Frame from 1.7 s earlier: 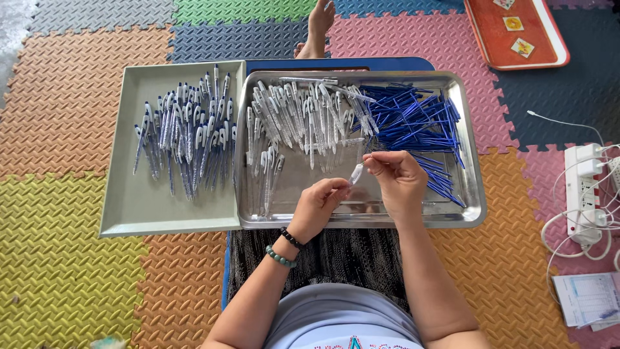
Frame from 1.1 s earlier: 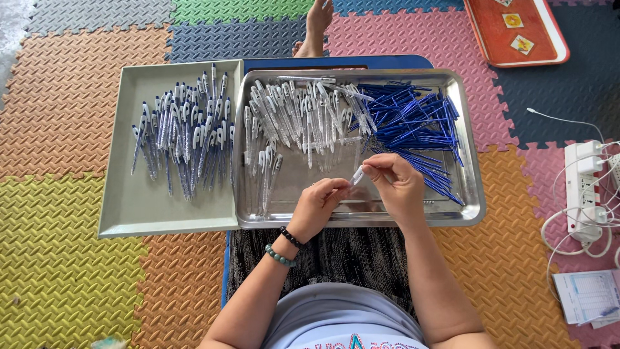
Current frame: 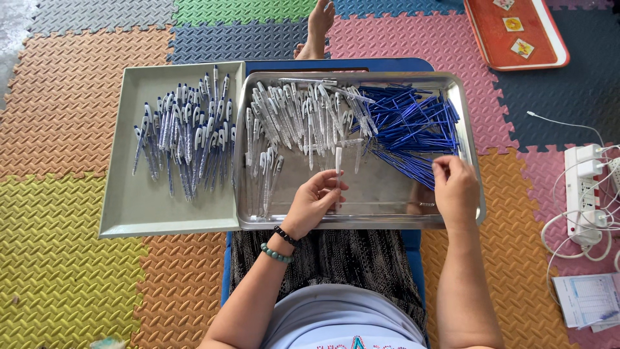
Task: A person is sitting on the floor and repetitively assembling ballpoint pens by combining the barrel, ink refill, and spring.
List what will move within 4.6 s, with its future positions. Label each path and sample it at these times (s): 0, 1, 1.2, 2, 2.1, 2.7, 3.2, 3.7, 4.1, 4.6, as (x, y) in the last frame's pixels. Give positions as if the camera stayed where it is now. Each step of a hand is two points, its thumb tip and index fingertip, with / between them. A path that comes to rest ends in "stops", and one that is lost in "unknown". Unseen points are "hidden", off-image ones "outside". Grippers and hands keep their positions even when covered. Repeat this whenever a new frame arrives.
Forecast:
blue ink refill: hidden (379, 139) (365, 150) hidden hidden hidden hidden hidden hidden hidden
small blue pen push button: hidden hidden hidden hidden hidden hidden (352, 175) (347, 177) (373, 152) (368, 156)
left hand: (339, 191)/(341, 172) (344, 197)/(350, 181) (343, 196)/(350, 181) (338, 192)/(341, 174) (336, 191)/(339, 172) (334, 191)/(337, 171) (334, 187)/(333, 169) (336, 186)/(333, 168) (344, 195)/(346, 179) (345, 196)/(347, 180)
right hand: (436, 164)/(437, 164) (389, 126)/(398, 112) (369, 137)/(376, 125) (380, 150)/(378, 148) (419, 142)/(419, 141) (398, 150)/(398, 146) (353, 174)/(350, 171) (340, 180)/(345, 169) (373, 147)/(384, 136) (366, 154)/(375, 143)

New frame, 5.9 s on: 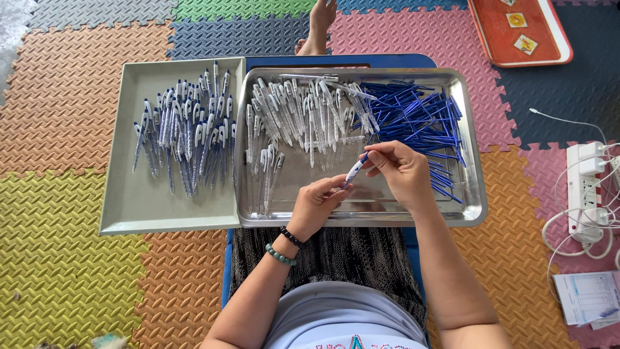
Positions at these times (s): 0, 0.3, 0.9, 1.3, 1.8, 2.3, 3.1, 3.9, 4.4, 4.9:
clear pen barrel with white clip: (349, 178) (348, 178) (348, 179) (348, 176) (324, 164) (198, 142) hidden hidden hidden hidden
clear pen barrel with white clip: hidden hidden hidden hidden hidden hidden (270, 166) (337, 167) (345, 173) (345, 174)
left hand: (347, 194)/(350, 177) (346, 193)/(348, 178) (345, 193)/(348, 179) (345, 191)/(346, 174) (324, 175)/(317, 154) (207, 150)/(199, 135) (296, 173)/(294, 162) (335, 179)/(337, 166) (337, 181)/(342, 173) (337, 182)/(343, 175)
right hand: (368, 152)/(366, 148) (365, 156)/(363, 153) (363, 159)/(362, 157) (367, 153)/(365, 148) (388, 162)/(391, 154) (372, 161)/(371, 160) (382, 153)/(381, 151) (375, 159)/(375, 154) (367, 145)/(370, 141) (366, 150)/(370, 146)

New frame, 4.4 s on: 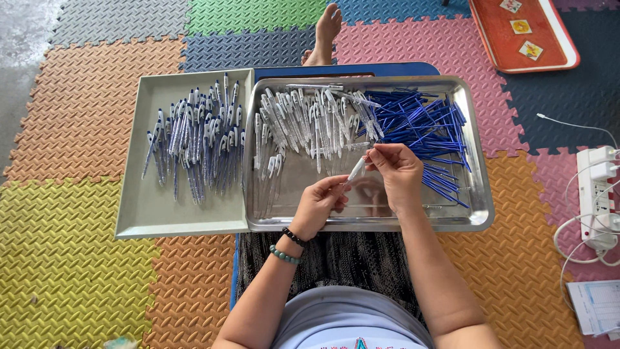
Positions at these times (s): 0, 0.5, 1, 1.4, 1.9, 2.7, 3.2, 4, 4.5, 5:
blue ink refill: hidden hidden hidden hidden hidden (418, 147) (390, 148) hidden hidden hidden
right hand: (371, 150)/(374, 146) (370, 155)/(374, 151) (365, 161)/(364, 158) (416, 155)/(419, 154) (403, 171)/(404, 165) (428, 143)/(424, 141) (402, 136)/(413, 119) (372, 159)/(368, 160) (367, 159)/(367, 157) (419, 137)/(419, 135)

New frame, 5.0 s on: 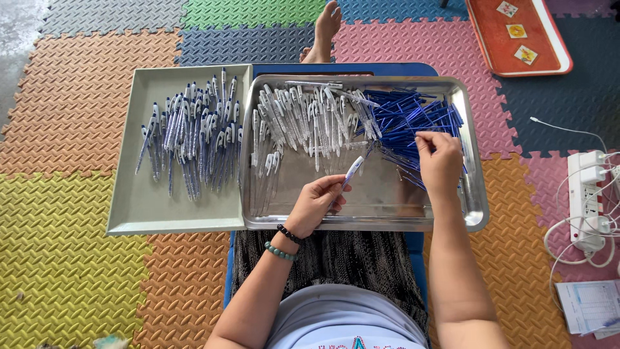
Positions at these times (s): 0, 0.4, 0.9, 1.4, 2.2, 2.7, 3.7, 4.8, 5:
small blue pen push button: hidden hidden (384, 153) (375, 163) (375, 157) (374, 157) (374, 160) hidden hidden
right hand: (418, 137)/(418, 135) (399, 145)/(396, 137) (383, 156)/(382, 150) (379, 165)/(381, 160) (375, 156)/(374, 145) (375, 155)/(372, 145) (376, 156)/(377, 152) (368, 163)/(369, 161) (367, 162)/(368, 163)

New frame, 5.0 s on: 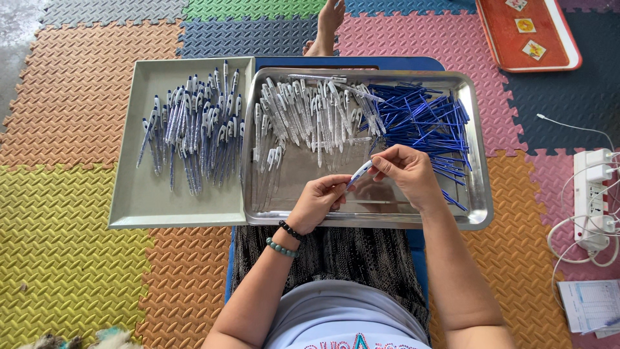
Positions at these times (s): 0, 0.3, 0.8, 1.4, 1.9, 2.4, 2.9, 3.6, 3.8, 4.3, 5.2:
clear pen barrel with white clip: (354, 178) (354, 180) (354, 179) (341, 169) (221, 135) hidden hidden hidden hidden hidden hidden
clear pen barrel with white clip: hidden hidden hidden hidden (372, 157) (348, 164) (329, 162) (348, 170) (349, 171) (351, 173) (338, 166)
left hand: (345, 186)/(351, 178) (345, 187)/(351, 178) (347, 185)/(353, 176) (339, 178)/(338, 157) (225, 144)/(222, 136) (331, 177)/(330, 162) (333, 175)/(331, 158) (343, 183)/(347, 171) (343, 184)/(347, 171) (344, 185)/(349, 173) (335, 179)/(338, 169)
right hand: (371, 158)/(372, 159) (371, 159)/(373, 161) (370, 158)/(374, 162) (360, 170)/(360, 165) (378, 176)/(378, 164) (354, 195)/(363, 178) (356, 164)/(358, 157) (388, 148)/(384, 149) (386, 152)/(382, 154) (384, 155)/(382, 157) (373, 146)/(385, 146)

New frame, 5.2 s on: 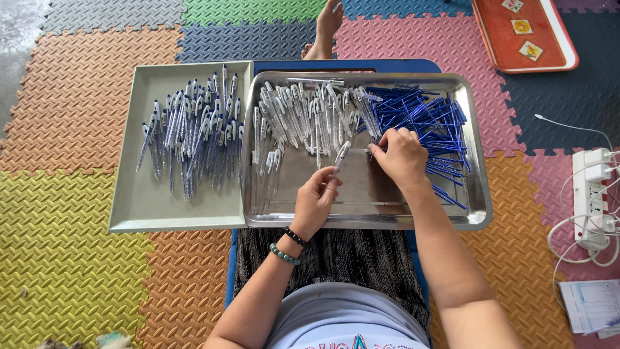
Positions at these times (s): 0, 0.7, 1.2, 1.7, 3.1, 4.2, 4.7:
clear pen barrel with white clip: (337, 168) (341, 170) (343, 171) (346, 173) (350, 177) (343, 173) (342, 174)
left hand: (335, 181)/(337, 171) (342, 186)/(343, 178) (342, 188)/(344, 179) (344, 189)/(346, 177) (346, 191)/(348, 179) (342, 189)/(343, 174) (339, 189)/(341, 176)
right hand: (371, 147)/(384, 147) (389, 161)/(390, 156) (386, 153)/(391, 156) (392, 158)/(390, 145) (367, 158)/(363, 151) (406, 146)/(407, 144) (387, 149)/(387, 150)

